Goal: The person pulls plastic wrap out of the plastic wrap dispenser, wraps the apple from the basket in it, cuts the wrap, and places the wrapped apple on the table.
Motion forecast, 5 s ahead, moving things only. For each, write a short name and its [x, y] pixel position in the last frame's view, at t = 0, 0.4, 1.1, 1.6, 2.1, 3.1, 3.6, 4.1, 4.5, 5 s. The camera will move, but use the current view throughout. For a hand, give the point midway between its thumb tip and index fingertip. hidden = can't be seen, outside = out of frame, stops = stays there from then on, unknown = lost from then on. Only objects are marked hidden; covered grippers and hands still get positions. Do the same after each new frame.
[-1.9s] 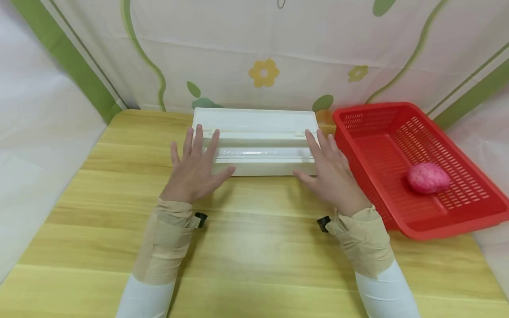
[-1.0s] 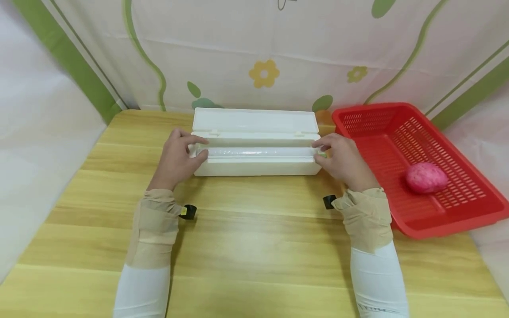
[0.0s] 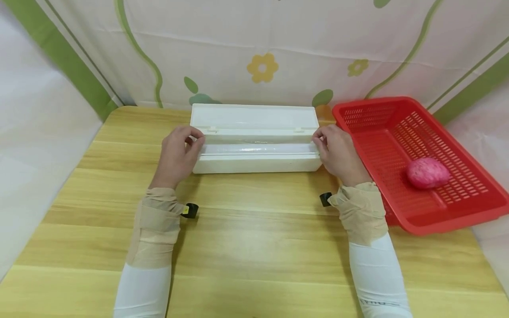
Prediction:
clear plastic wrap sheet: [258, 145] [258, 144] [258, 143] [259, 140] [259, 139] [260, 138] stops
left hand: [201, 139] [202, 137] [203, 138] [200, 135] [198, 132] [195, 128] [193, 126] [192, 124] [191, 122] [189, 120]
right hand: [316, 140] [313, 137] [312, 135] [315, 131] [317, 128] [321, 123] [323, 121] [325, 120] [326, 118] [328, 116]

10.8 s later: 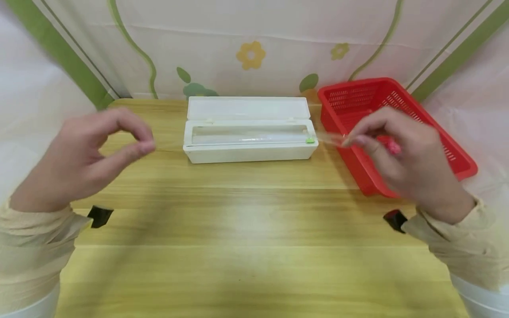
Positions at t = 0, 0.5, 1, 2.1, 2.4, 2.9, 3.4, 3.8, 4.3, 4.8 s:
clear plastic wrap sheet: [251, 141] [248, 187] [253, 194] [254, 193] [254, 193] [253, 191] [253, 191] [252, 187] [251, 171] [250, 168]
white plastic wrap dispenser: [250, 134] [250, 134] [250, 134] [250, 134] [250, 134] [250, 134] [250, 134] [250, 134] [248, 121] [247, 119]
left hand: [148, 144] [177, 231] [198, 242] [191, 249] [198, 242] [195, 242] [188, 181] [185, 146] [186, 131] [188, 151]
right hand: [352, 138] [313, 228] [312, 236] [331, 242] [328, 242] [332, 237] [322, 157] [314, 143] [310, 129] [317, 129]

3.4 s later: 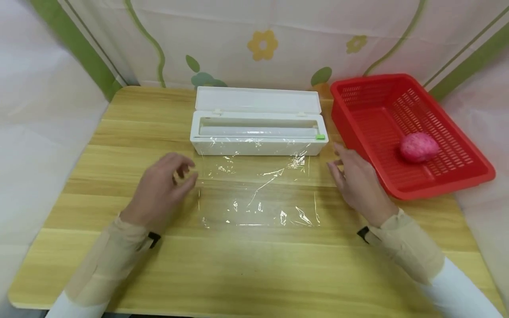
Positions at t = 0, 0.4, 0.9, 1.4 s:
clear plastic wrap sheet: [259, 184] [259, 182] [258, 165] [257, 162]
white plastic wrap dispenser: [258, 126] [259, 127] [258, 114] [257, 111]
left hand: [194, 173] [192, 136] [193, 121] [195, 142]
right hand: [332, 154] [325, 139] [321, 124] [329, 125]

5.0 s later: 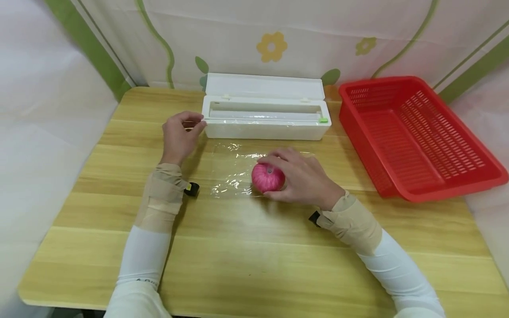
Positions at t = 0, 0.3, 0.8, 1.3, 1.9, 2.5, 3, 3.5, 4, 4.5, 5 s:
left hand: [202, 119] [203, 119] [205, 119] [259, 165] [272, 181] [272, 181] [271, 181] [271, 181] [272, 181] [271, 181] [270, 176]
right hand: [261, 180] [262, 184] [262, 182] [276, 174] [325, 193] [322, 195] [322, 193] [317, 173] [292, 163] [272, 169] [267, 172]

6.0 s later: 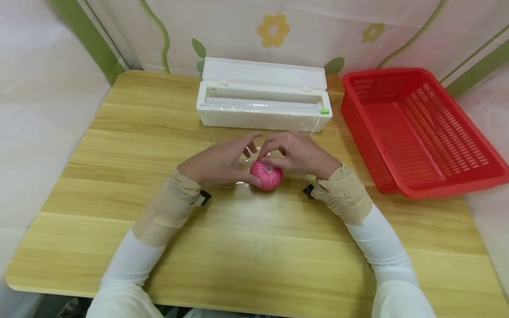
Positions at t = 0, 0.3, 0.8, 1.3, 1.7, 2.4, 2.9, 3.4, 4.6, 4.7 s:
clear plastic wrap sheet: [255, 153] [250, 154] [249, 153] [249, 153] [250, 148] [258, 148] [261, 142] stops
left hand: [262, 158] [222, 167] [198, 185] [205, 186] [206, 175] [236, 162] [263, 158] [274, 160] stops

